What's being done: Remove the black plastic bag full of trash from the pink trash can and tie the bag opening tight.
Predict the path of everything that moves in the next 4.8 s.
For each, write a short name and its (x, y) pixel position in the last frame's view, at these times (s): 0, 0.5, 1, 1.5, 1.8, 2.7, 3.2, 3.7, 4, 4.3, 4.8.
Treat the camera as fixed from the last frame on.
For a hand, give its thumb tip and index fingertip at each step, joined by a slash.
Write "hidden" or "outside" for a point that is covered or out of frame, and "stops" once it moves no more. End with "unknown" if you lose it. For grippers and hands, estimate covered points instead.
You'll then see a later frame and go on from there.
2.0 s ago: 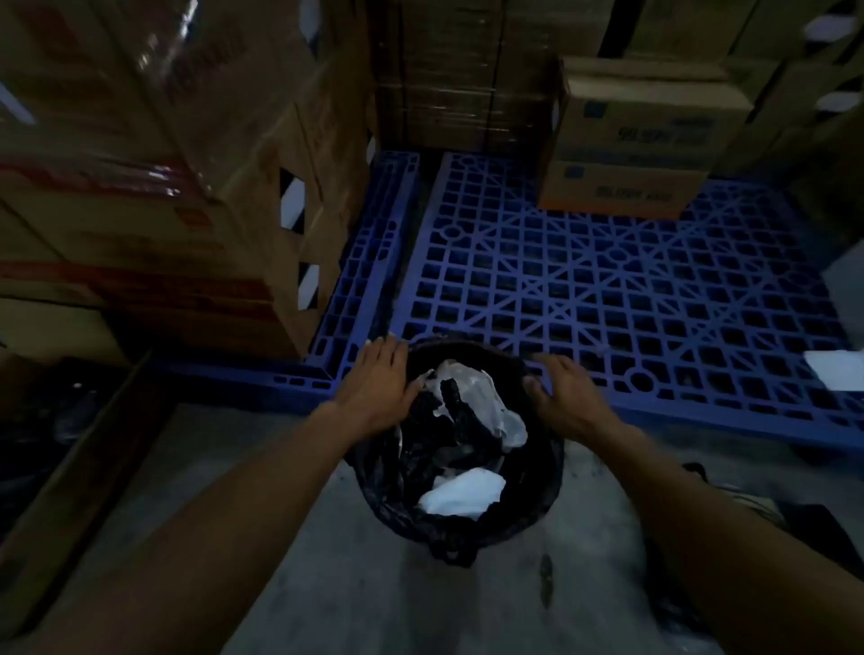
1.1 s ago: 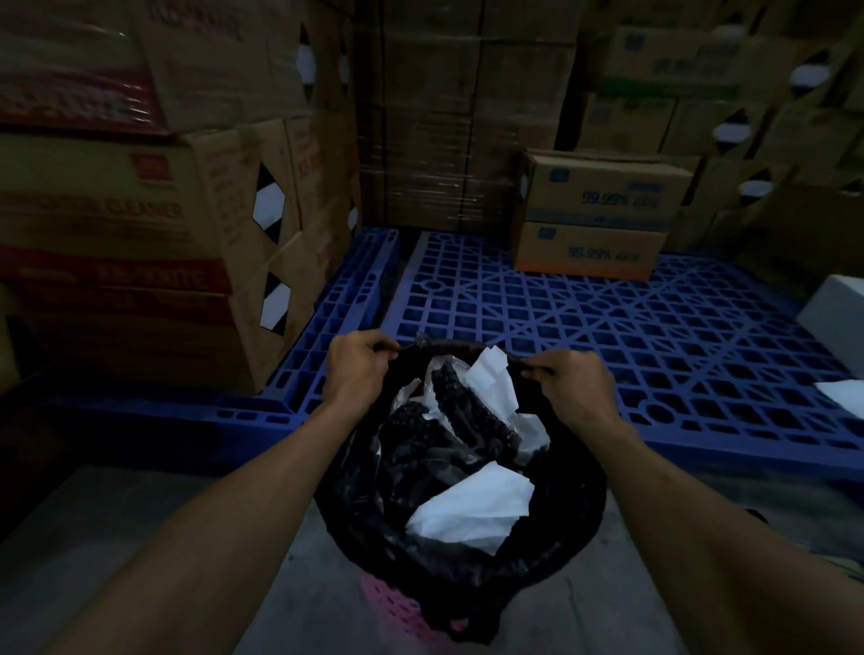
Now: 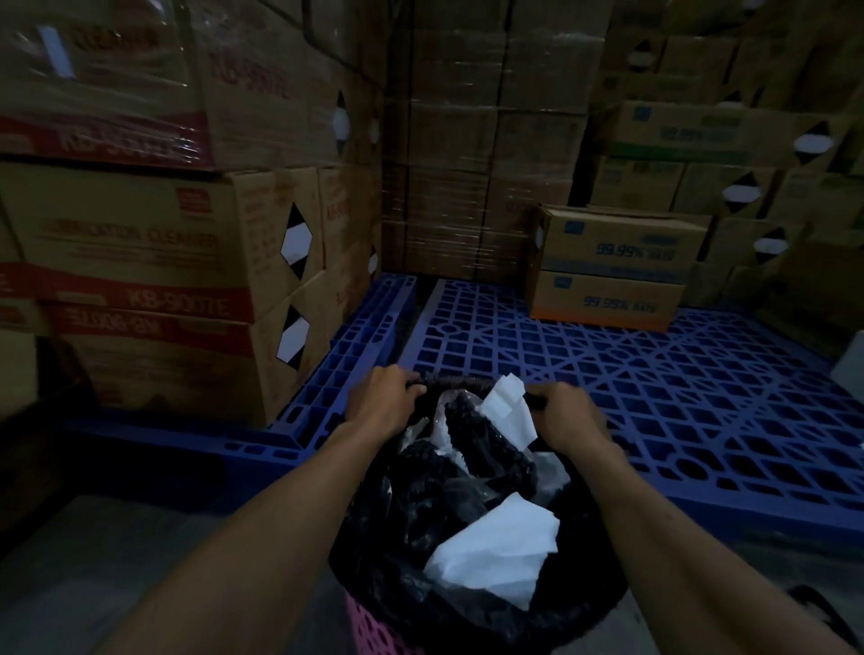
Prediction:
full black trash bag: (479, 511) (478, 519) (465, 521) (468, 546) (456, 545) (447, 554) (445, 546) (446, 525) (439, 510) (451, 513) (444, 524)
left hand: (421, 385)/(414, 372) (401, 391)/(407, 359) (346, 386)/(327, 383) (291, 397)/(283, 384) (345, 312)/(340, 311) (325, 279)/(345, 313) (398, 280)/(439, 366) (394, 371)/(377, 367) (383, 366)/(374, 351) (411, 351)/(401, 367) (400, 320)/(409, 329)
right hand: (525, 401)/(519, 399) (530, 405)/(530, 404) (573, 438)/(609, 428) (572, 417)/(578, 421) (530, 297)/(529, 251) (424, 324)/(436, 341) (414, 311)/(414, 329) (407, 314)/(407, 342) (407, 325)/(403, 348) (424, 331)/(421, 359) (426, 323)/(425, 326)

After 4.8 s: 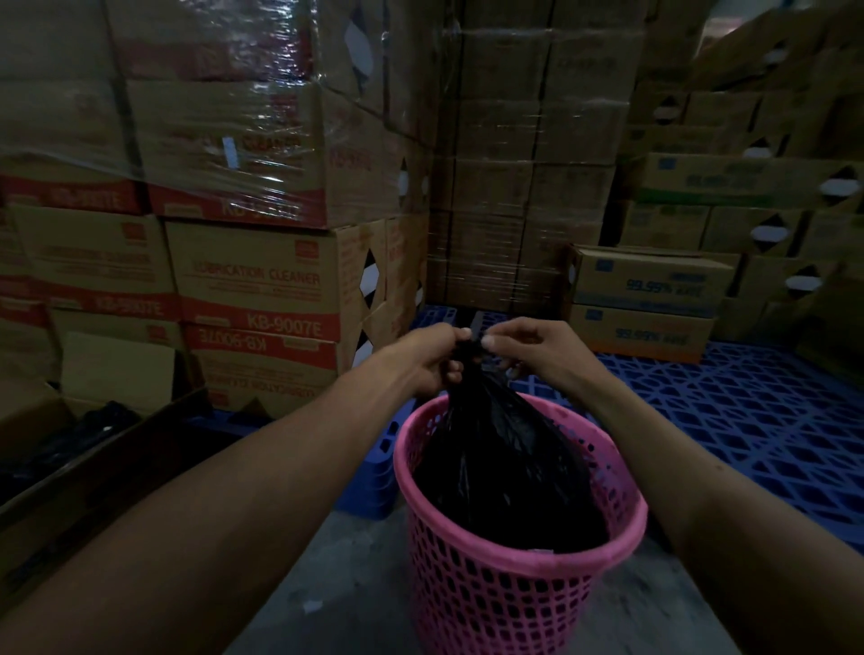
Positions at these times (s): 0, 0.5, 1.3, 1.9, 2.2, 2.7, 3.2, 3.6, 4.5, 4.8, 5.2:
full black trash bag: (506, 467) (507, 470) (518, 489) (521, 489) (522, 489) (526, 490) (516, 489) (520, 485) (510, 496) (496, 497) (498, 494)
left hand: (466, 337)/(474, 343) (467, 392)/(469, 400) (500, 413)/(468, 411) (499, 417)/(505, 418) (528, 421)/(512, 424) (501, 384)/(491, 369) (497, 396)/(483, 390) (501, 397)/(503, 400) (442, 422)/(419, 405) stops
right hand: (490, 337)/(487, 340) (559, 354)/(568, 375) (548, 406)/(521, 398) (535, 413)/(541, 416) (501, 389)/(507, 397) (504, 369)/(504, 371) (509, 392)/(506, 397) (515, 400)/(511, 400) (465, 421)/(480, 385) (472, 452)/(488, 430) (479, 429)/(486, 415)

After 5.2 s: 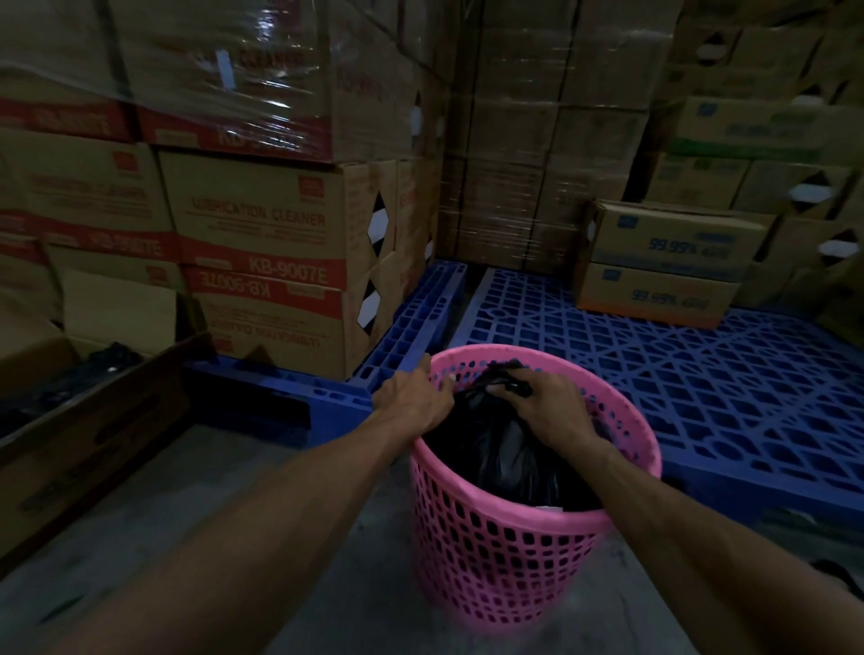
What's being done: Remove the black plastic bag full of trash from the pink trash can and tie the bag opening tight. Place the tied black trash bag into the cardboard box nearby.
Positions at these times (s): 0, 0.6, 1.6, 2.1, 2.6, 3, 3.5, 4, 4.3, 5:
full black trash bag: (508, 448) (530, 422) (499, 266) (389, 243) (169, 305) (56, 280) (1, 301) stops
left hand: (451, 376)/(424, 353) (451, 346)/(415, 347) outside unknown
right hand: (491, 384)/(497, 370) (522, 293)/(534, 280) outside outside outside outside outside outside outside unknown

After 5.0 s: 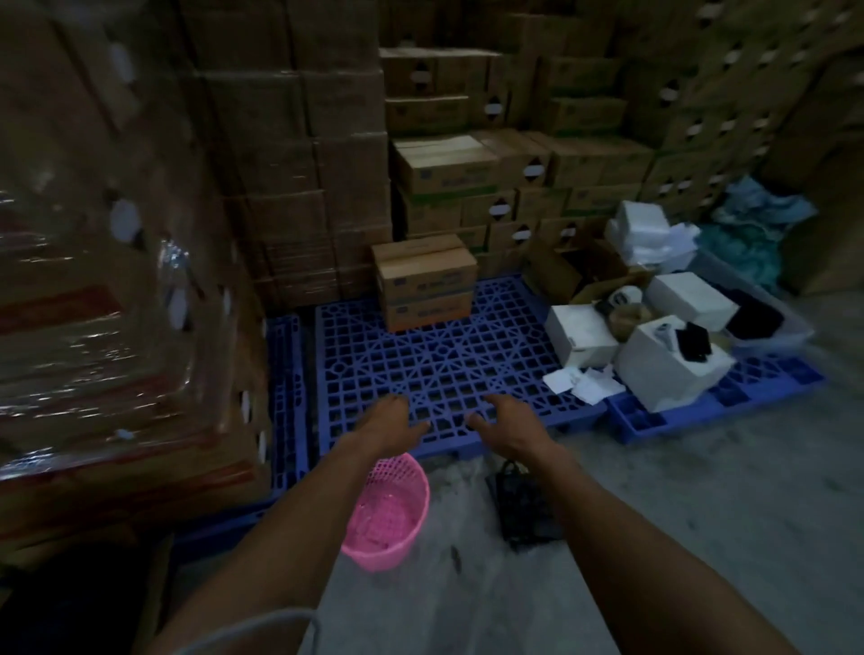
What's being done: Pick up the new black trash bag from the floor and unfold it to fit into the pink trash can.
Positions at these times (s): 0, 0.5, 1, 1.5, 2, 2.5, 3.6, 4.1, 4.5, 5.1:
empty black trash bag: (524, 506) (524, 506) (524, 506) (524, 506) (542, 506) (539, 503) (438, 462) (384, 510) (383, 512) (385, 491)
left hand: (428, 422)/(404, 410) (540, 404)/(517, 397) (559, 464)/(537, 439) (534, 506)/(521, 483) (535, 506)/(521, 479) (521, 490)/(520, 488) (419, 463)/(417, 456) (379, 526)/(367, 510) (379, 558)/(365, 510) (363, 496)/(353, 490)
right hand: (465, 415)/(487, 397) (584, 400)/(594, 390) (595, 468)/(604, 464) (561, 503)/(564, 483) (553, 509)/(558, 479) (555, 496)/(550, 487) (455, 448)/(448, 441) (407, 500)/(386, 483) (410, 499)/(396, 477) (409, 482)/(405, 457)

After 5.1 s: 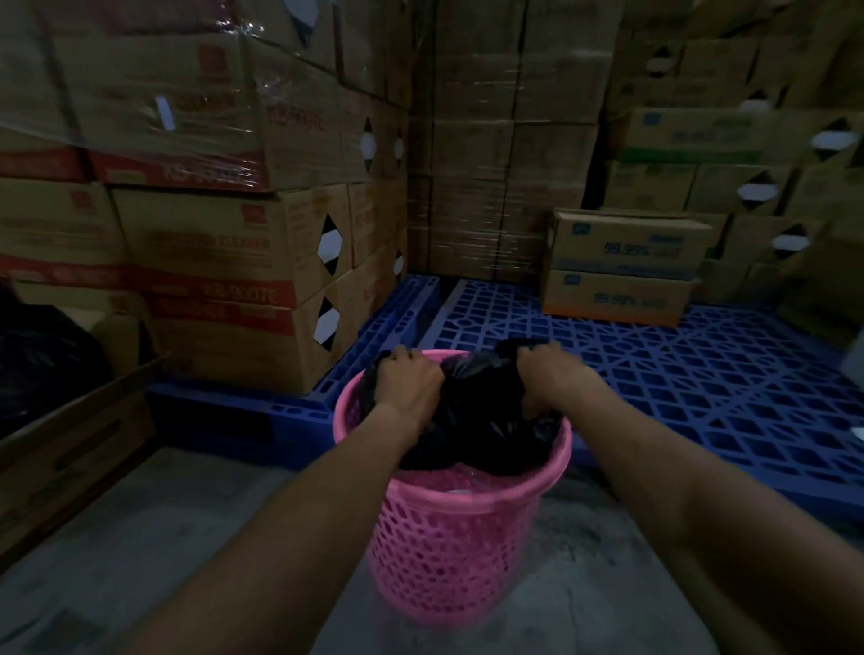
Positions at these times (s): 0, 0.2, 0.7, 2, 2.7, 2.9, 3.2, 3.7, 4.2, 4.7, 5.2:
empty black trash bag: (473, 412) (483, 430) (463, 427) (485, 443) (445, 426) (439, 417) (451, 416) (458, 416) (452, 414) (453, 418) (442, 420)
left hand: (427, 389)/(414, 375) (427, 462)/(416, 443) (420, 411)/(395, 402) (406, 454)/(401, 446) (377, 427)/(370, 351) (377, 424)/(348, 340) (388, 356)/(388, 347) (380, 420)/(398, 362) (411, 382)/(393, 369) (388, 408)/(380, 359) (376, 435)/(396, 401)
right hand: (527, 408)/(532, 363) (519, 408)/(526, 371) (547, 390)/(550, 373) (549, 426)/(570, 399) (480, 403)/(476, 399) (493, 456)/(473, 405) (501, 448)/(471, 359) (513, 450)/(504, 371) (488, 397)/(484, 349) (504, 422)/(501, 371) (508, 465)/(503, 401)

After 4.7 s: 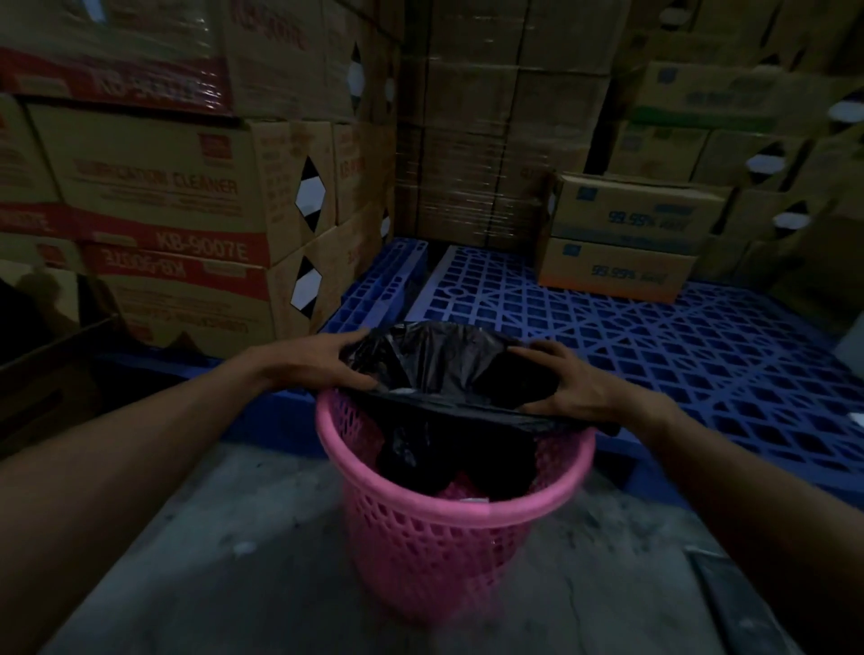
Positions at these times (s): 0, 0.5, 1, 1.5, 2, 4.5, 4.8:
empty black trash bag: (456, 402) (451, 406) (444, 424) (443, 437) (432, 444) (452, 444) (443, 428)
pink perforated trash can: (448, 497) (439, 500) (430, 519) (426, 533) (421, 549) (393, 527) (393, 527)
left hand: (382, 390)/(371, 330) (369, 424)/(393, 383) (351, 492)/(352, 463) (348, 509)/(337, 498) (312, 418)/(313, 440) (427, 437)/(439, 417) (412, 351)/(414, 320)
right hand: (515, 407)/(510, 348) (528, 462)/(519, 385) (536, 506)/(536, 487) (532, 547)/(531, 536) (560, 473)/(544, 489) (498, 451)/(492, 410) (506, 390)/(506, 349)

